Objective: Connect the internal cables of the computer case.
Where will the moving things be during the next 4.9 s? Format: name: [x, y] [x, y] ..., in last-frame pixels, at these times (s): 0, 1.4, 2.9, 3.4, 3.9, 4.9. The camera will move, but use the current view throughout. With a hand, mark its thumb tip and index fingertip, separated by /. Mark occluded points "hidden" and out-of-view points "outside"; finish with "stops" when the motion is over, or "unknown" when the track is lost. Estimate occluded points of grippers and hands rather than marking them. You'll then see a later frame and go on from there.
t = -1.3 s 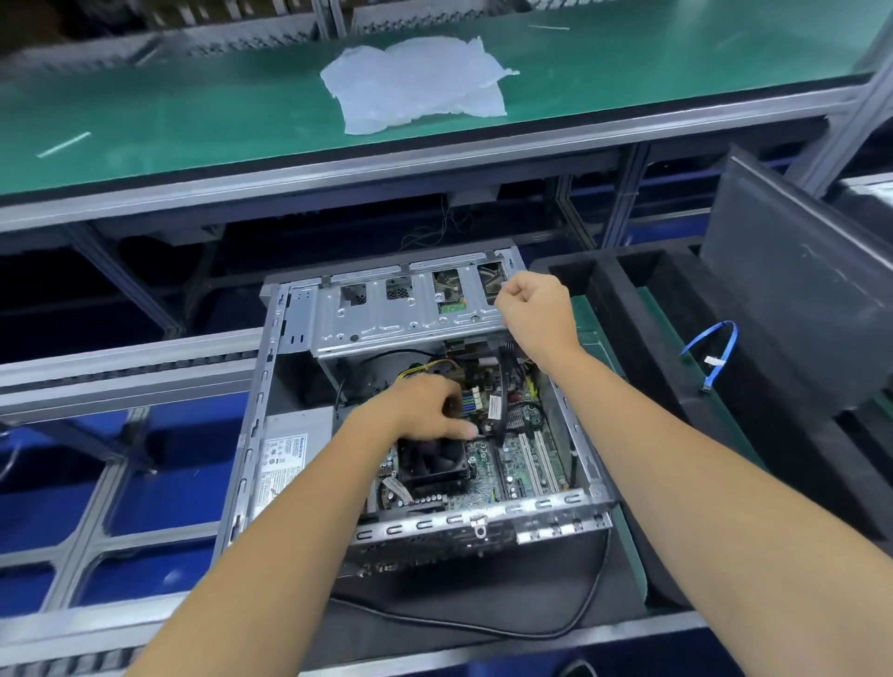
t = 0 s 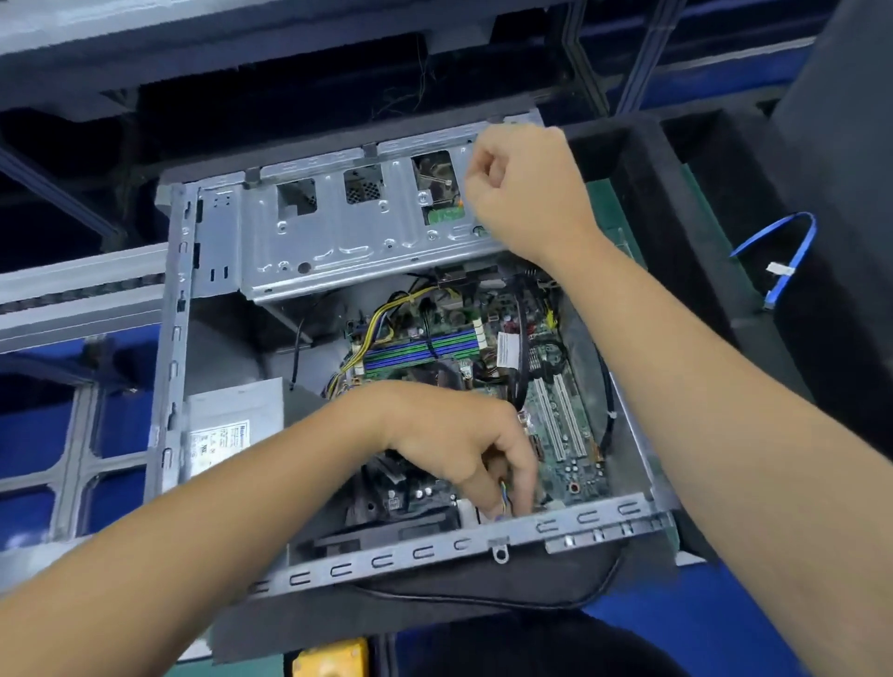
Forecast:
thin multicolored fan cable with white connector: [505, 497] [479, 474] hidden hidden [487, 471] [488, 452]
left hand: [500, 503]/[524, 505] [485, 441]/[538, 459] unknown
right hand: [478, 165]/[474, 178] [446, 263]/[449, 273] [451, 272]/[462, 275] [448, 272]/[458, 274] [450, 265]/[453, 274] [458, 241]/[459, 243]

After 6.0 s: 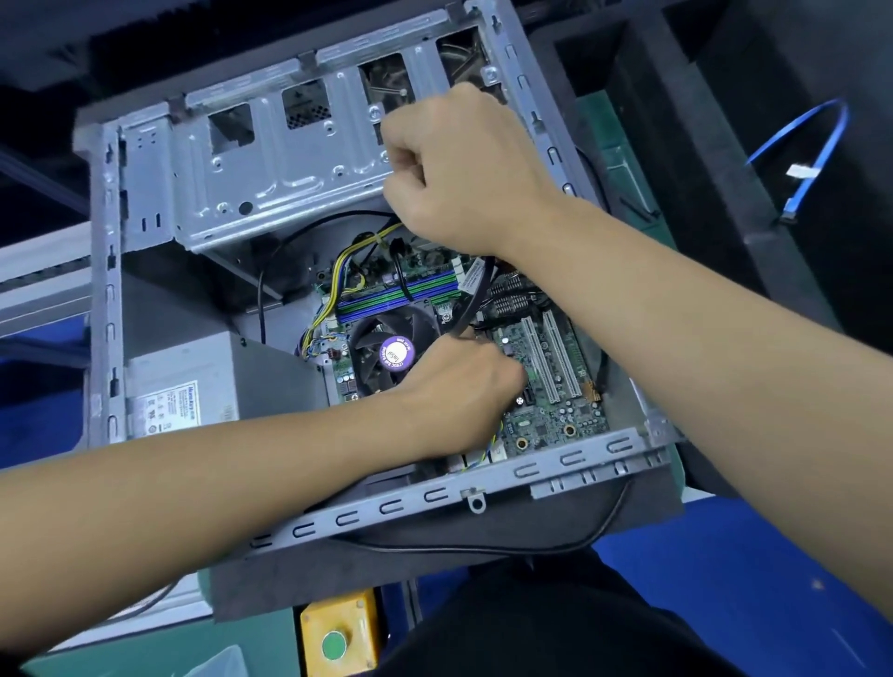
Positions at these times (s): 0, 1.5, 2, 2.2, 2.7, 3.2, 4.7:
left hand: [474, 394]/[489, 390] [489, 382]/[495, 388] [490, 380]/[495, 388] [479, 386]/[489, 391] [467, 391]/[488, 392] [463, 395]/[488, 394] [479, 388]/[495, 392]

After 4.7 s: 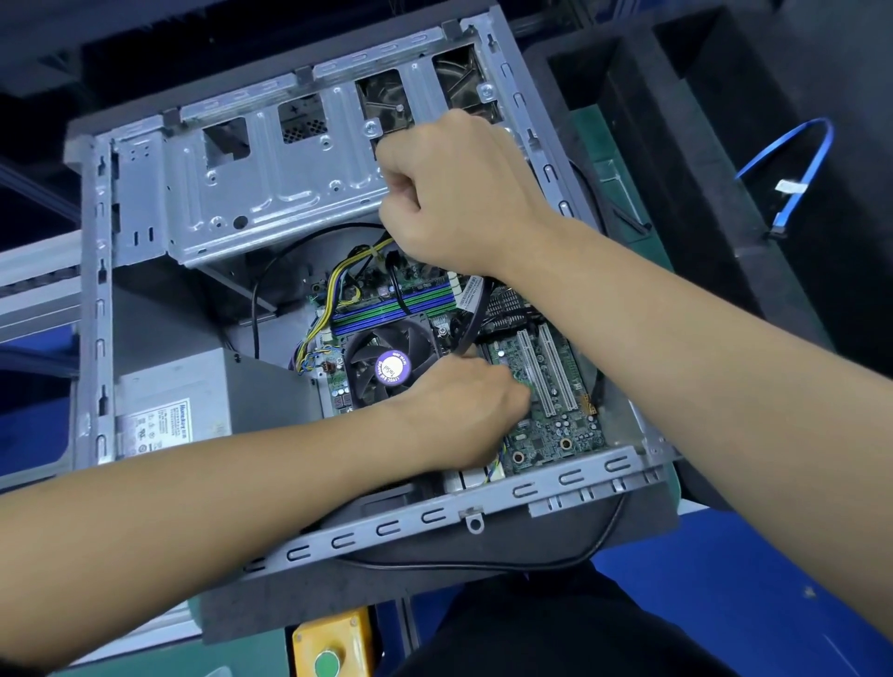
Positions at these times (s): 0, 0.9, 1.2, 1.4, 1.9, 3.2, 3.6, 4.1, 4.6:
thin multicolored fan cable with white connector: [498, 458] [494, 468] [483, 465] [484, 467] [483, 468] [495, 460] [489, 467] stops
left hand: [475, 403]/[491, 408] [494, 394]/[497, 399] [479, 390]/[492, 397] [473, 389]/[493, 399] [467, 391]/[489, 402] [498, 396]/[500, 396] [472, 407]/[487, 404] [476, 398]/[495, 401] [477, 401]/[492, 400]

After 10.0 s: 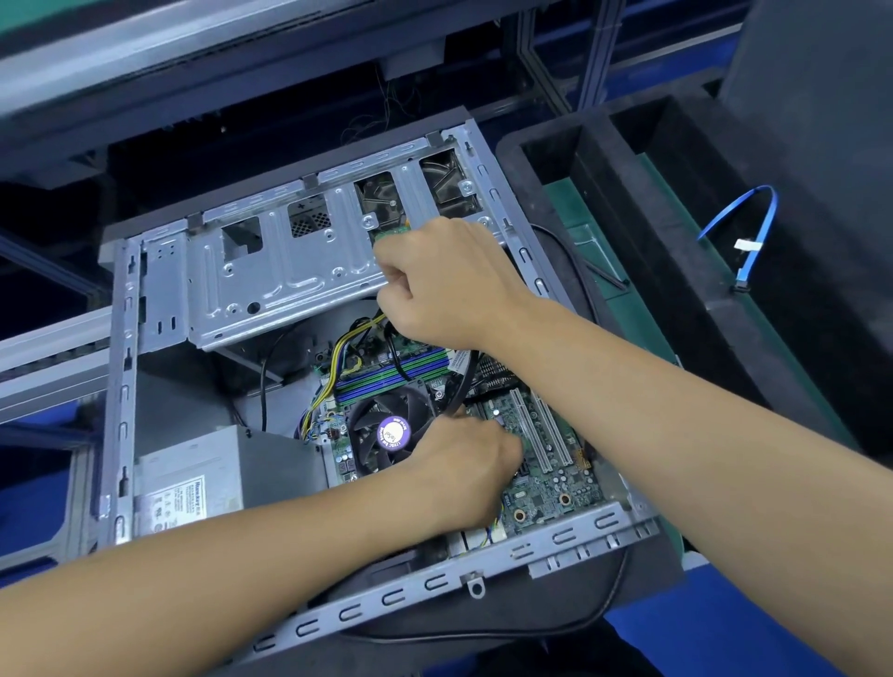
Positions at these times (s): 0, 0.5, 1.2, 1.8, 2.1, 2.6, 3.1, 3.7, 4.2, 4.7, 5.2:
left hand: [464, 461]/[483, 466] [471, 468]/[484, 470] [473, 469]/[487, 467] [468, 469]/[483, 468] [471, 465]/[487, 466] [471, 460]/[488, 464] [473, 464]/[481, 464] [470, 468]/[483, 464] [484, 472]/[484, 463] [476, 461]/[488, 464] [495, 459]/[500, 456]

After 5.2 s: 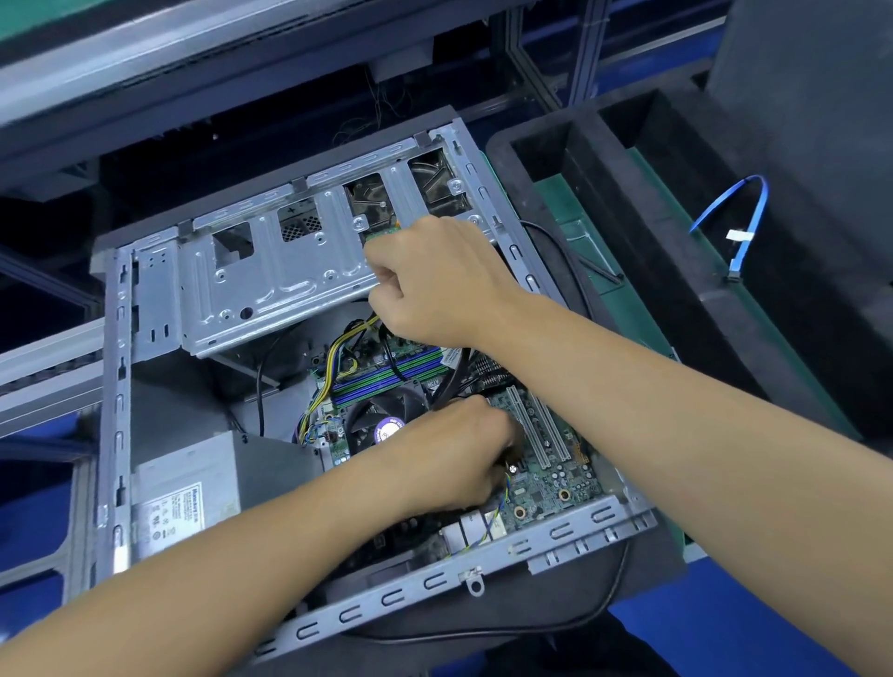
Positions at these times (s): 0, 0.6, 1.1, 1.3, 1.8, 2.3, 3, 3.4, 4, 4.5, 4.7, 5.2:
thin multicolored fan cable with white connector: [497, 508] [494, 510] [496, 514] [490, 516] [492, 517] [493, 517] [496, 516] [495, 518] [494, 521] [495, 522] [492, 522] [483, 521]
left hand: [492, 458]/[497, 454] [490, 456]/[492, 463] [477, 456]/[485, 464] [474, 453]/[491, 461] [474, 457]/[491, 463] [479, 452]/[488, 457] [469, 453]/[496, 454] [475, 451]/[491, 464] [476, 448]/[496, 459] [478, 449]/[502, 456] [477, 448]/[496, 457] [464, 455]/[483, 459]

